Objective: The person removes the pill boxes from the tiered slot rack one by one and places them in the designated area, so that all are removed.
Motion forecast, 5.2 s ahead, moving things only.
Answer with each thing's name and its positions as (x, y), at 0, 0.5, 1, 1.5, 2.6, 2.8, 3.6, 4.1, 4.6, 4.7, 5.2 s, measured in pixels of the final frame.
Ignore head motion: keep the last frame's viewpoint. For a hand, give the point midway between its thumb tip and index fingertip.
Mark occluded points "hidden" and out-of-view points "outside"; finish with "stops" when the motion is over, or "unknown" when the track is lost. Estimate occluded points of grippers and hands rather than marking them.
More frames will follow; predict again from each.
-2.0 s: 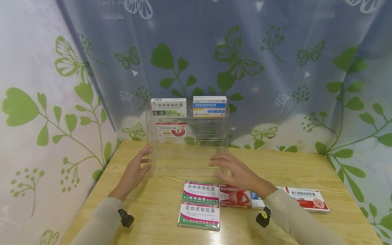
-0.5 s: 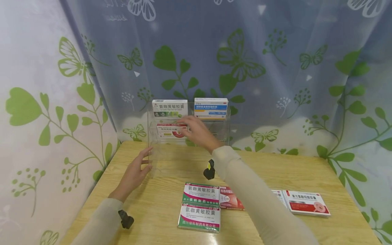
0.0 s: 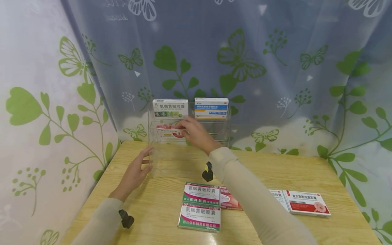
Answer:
white pill box with red swirl: (172, 132) (178, 125) (199, 125) (223, 153) (240, 220) stops
right hand: (179, 130) (187, 121) (208, 120) (232, 147) (246, 208) (244, 209) (237, 219) (239, 177) (235, 138) (235, 132) (226, 107)

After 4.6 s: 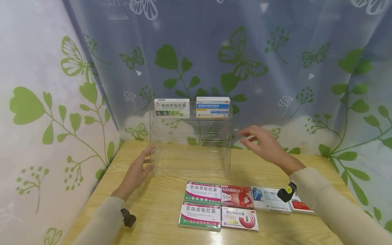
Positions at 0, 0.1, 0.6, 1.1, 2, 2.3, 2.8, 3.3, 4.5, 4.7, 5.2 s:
blue, white and yellow pill box: (213, 108) (213, 108) (213, 108) (212, 107) (224, 93) (237, 110) (264, 164) (282, 213) (280, 225) (280, 225) (268, 223)
right hand: (237, 137) (236, 131) (227, 106) (221, 102) (237, 91) (250, 106) (273, 154) (287, 196) (284, 212) (283, 212) (284, 192)

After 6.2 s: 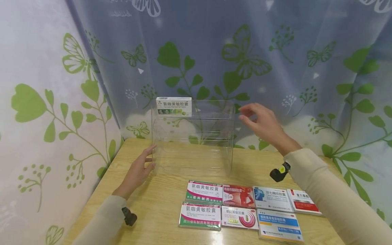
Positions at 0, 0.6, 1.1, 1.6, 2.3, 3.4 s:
white and green pill box: (174, 107) (174, 107) (174, 107) (176, 107) (200, 88) (293, 158)
right hand: (237, 115) (200, 102) (187, 104) (189, 106) (216, 88) (308, 150)

